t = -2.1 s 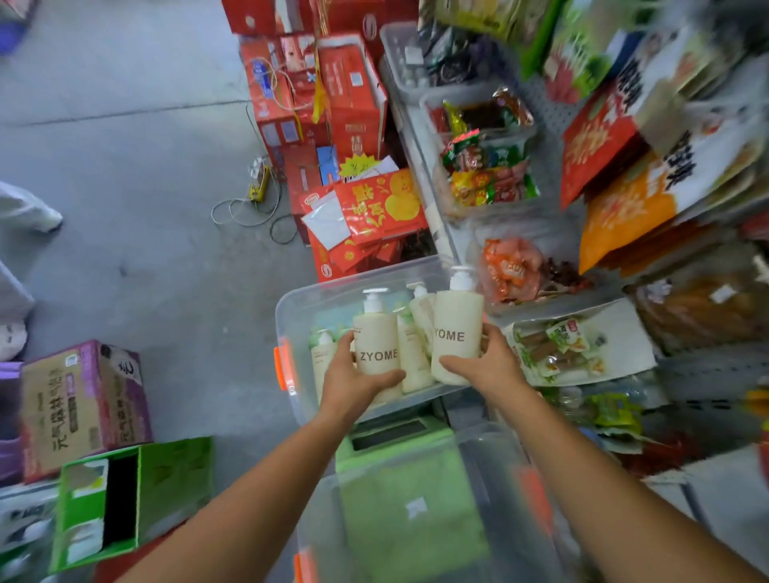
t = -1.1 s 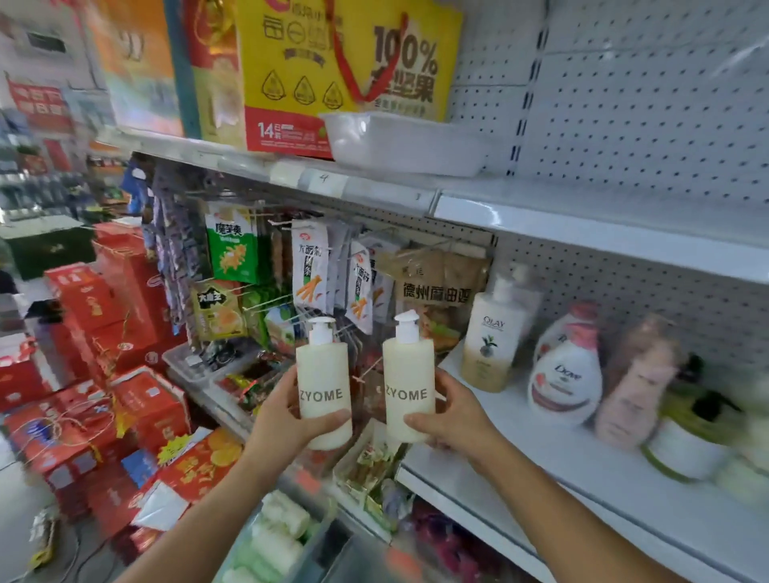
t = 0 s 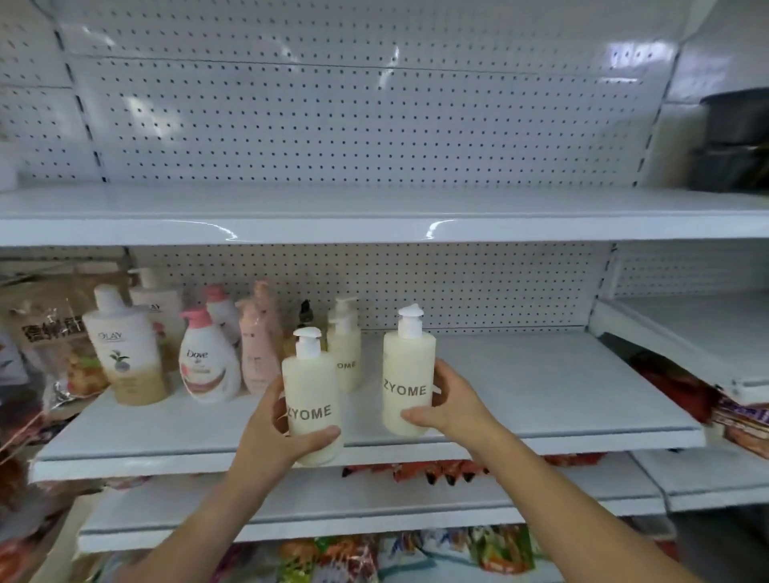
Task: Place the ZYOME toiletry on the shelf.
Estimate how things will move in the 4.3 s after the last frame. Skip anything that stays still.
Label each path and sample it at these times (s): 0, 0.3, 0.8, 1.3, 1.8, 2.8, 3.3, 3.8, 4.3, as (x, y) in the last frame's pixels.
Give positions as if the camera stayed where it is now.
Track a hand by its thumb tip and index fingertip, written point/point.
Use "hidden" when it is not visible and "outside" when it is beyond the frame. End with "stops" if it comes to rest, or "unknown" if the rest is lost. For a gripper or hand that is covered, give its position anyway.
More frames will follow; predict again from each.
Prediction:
cream ZYOME pump bottle: (407, 380) (418, 349) (402, 314) (387, 316) (376, 316) (371, 280) stops
cream ZYOME pump bottle: (312, 405) (335, 389) (340, 368) (334, 372) (328, 368) (374, 346) (383, 341) (388, 346) (390, 351)
left hand: (336, 439)/(305, 376) (354, 423)/(330, 366) (358, 402)/(337, 351) (355, 405)/(330, 352) (347, 400)/(326, 347) (395, 376)/(368, 329) (408, 371)/(373, 325) (389, 341)/(365, 301) (389, 312)/(379, 286)
right hand: (405, 415)/(412, 364) (418, 396)/(425, 352) (403, 363)/(405, 325) (384, 359)/(385, 324) (377, 359)/(378, 325) (411, 373)/(404, 326) (376, 383)/(384, 334) (378, 381)/(390, 336) (382, 380)/(394, 341)

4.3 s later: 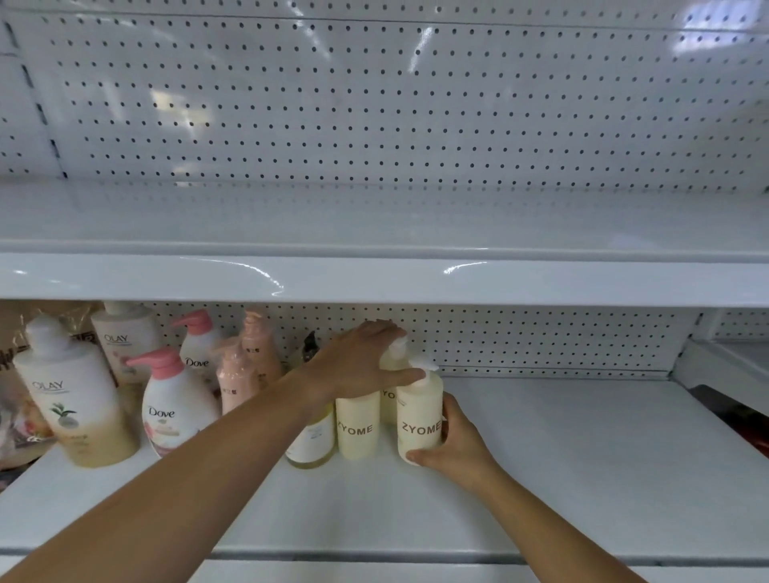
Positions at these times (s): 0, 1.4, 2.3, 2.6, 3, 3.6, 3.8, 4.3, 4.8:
cream ZYOME pump bottle: (419, 417) (402, 418) stops
left hand: (421, 371)/(406, 326) (420, 385)/(403, 331) (371, 367)/(331, 370) (195, 467)/(133, 449) outside outside outside outside outside
right hand: (407, 459)/(424, 398) (385, 455)/(403, 404) (401, 355)/(405, 315) (266, 396)/(260, 346) outside outside outside outside outside

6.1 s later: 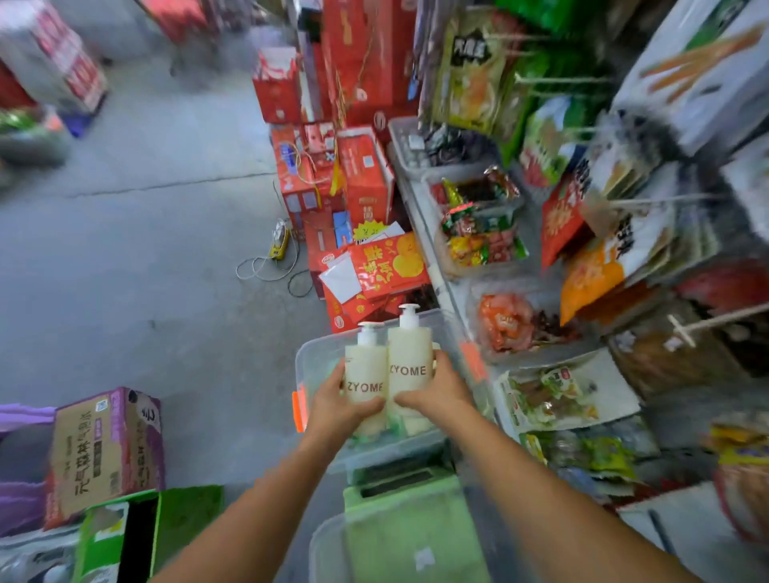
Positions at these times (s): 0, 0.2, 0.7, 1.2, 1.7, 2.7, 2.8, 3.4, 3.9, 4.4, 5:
cream ZYOME pump bottle: (367, 382) (385, 343) (491, 259) hidden hidden hidden hidden hidden hidden hidden hidden
cream ZYOME pump bottle: (411, 367) (447, 328) (649, 292) hidden hidden hidden hidden hidden hidden hidden hidden
left hand: (382, 406)/(364, 368) (400, 375)/(383, 320) (510, 315)/(494, 174) outside unknown
right hand: (396, 398)/(423, 359) (429, 372)/(463, 314) (596, 370)/(729, 257) unknown

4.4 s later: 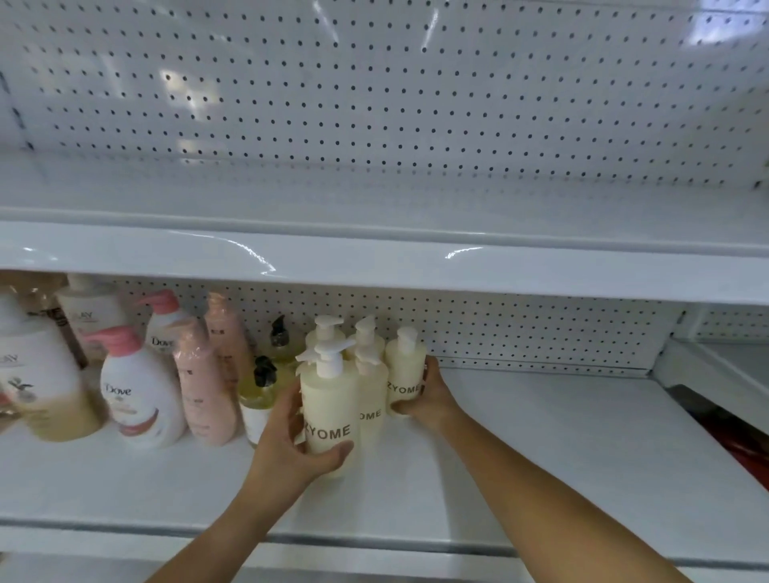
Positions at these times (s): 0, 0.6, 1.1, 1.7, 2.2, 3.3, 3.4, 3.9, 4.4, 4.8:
cream ZYOME pump bottle: (330, 416) (405, 412) (437, 416) (429, 410) (411, 408) (417, 421) (417, 421) (417, 421) hidden hidden
cream ZYOME pump bottle: (405, 376) (404, 366) (403, 354) (403, 354) (403, 354) (403, 354) (403, 354) (403, 354) hidden hidden
left hand: (349, 452)/(317, 379) (419, 425)/(382, 350) (448, 439)/(415, 358) (423, 383)/(414, 312) (418, 379)/(410, 321) (373, 355)/(361, 326) (348, 358)/(331, 339) outside outside outside
right hand: (390, 408)/(415, 359) (412, 458)/(427, 371) (404, 447)/(429, 378) (409, 440)/(433, 386) (393, 441)/(417, 389) (487, 384)/(490, 351) (486, 357)/(487, 328) (140, 464)/(142, 410) outside outside

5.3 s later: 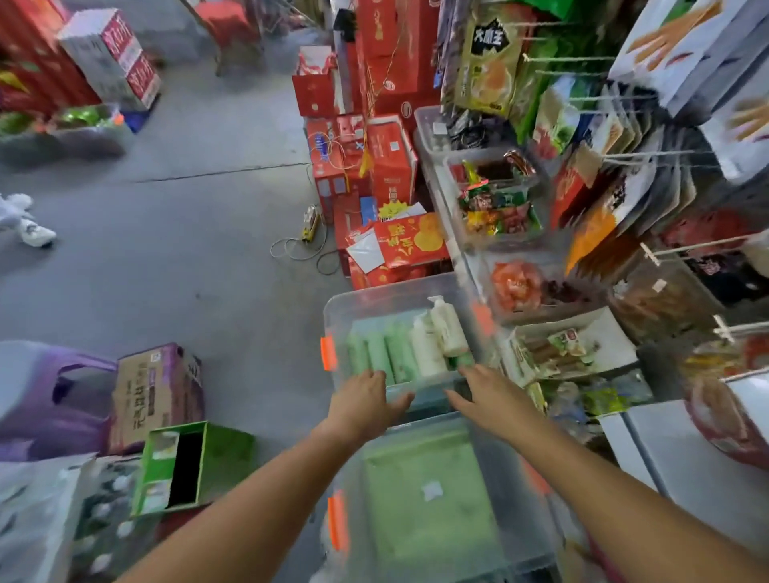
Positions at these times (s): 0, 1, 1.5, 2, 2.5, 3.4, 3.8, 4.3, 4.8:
cream ZYOME pump bottle: (427, 350) (426, 345) (425, 341) (417, 345) (400, 329) (506, 273) hidden hidden hidden
cream ZYOME pump bottle: (448, 328) (443, 321) (444, 320) (444, 324) (459, 319) (743, 320) hidden hidden hidden
left hand: (409, 391)/(380, 383) (441, 364)/(414, 354) (452, 359)/(408, 340) (431, 360)/(409, 345) (411, 348)/(396, 324) (524, 341)/(531, 229) unknown
right hand: (446, 390)/(460, 379) (440, 343)/(457, 328) (440, 345)/(458, 320) (436, 343)/(455, 327) (446, 337)/(472, 311) (640, 374)/outside unknown

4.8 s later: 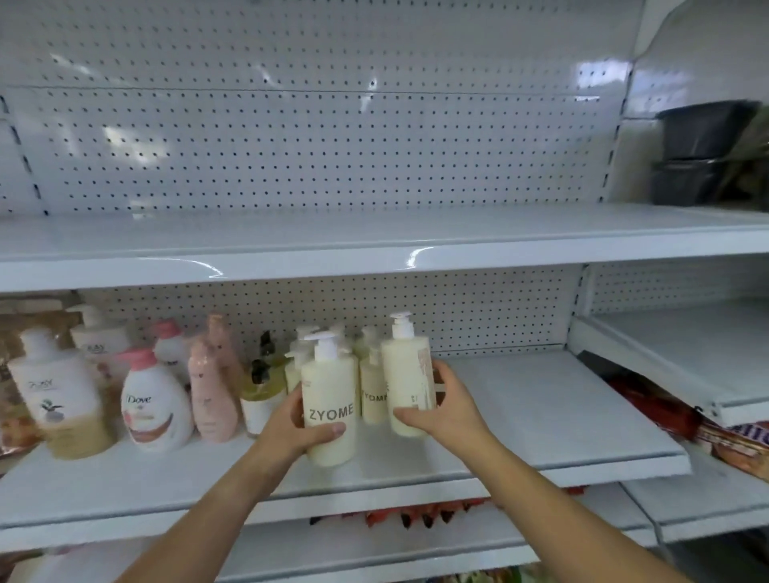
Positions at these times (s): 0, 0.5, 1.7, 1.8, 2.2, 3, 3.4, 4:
cream ZYOME pump bottle: (329, 406) (356, 378) (379, 374) (377, 372) (370, 372) (357, 378) (356, 377) (399, 356)
cream ZYOME pump bottle: (408, 383) (438, 355) (435, 361) (434, 362) (429, 360) (407, 362) (405, 363) hidden
left hand: (349, 435)/(335, 387) (374, 397)/(363, 359) (402, 389)/(375, 360) (402, 385)/(373, 358) (393, 383)/(369, 357) (373, 394)/(356, 361) (373, 394)/(356, 360) (413, 374)/(398, 341)
right hand: (394, 411)/(420, 358) (413, 367)/(438, 346) (422, 368)/(436, 337) (422, 370)/(434, 339) (422, 373)/(428, 338) (405, 376)/(403, 344) (405, 380)/(400, 345) (419, 392)/(415, 336)

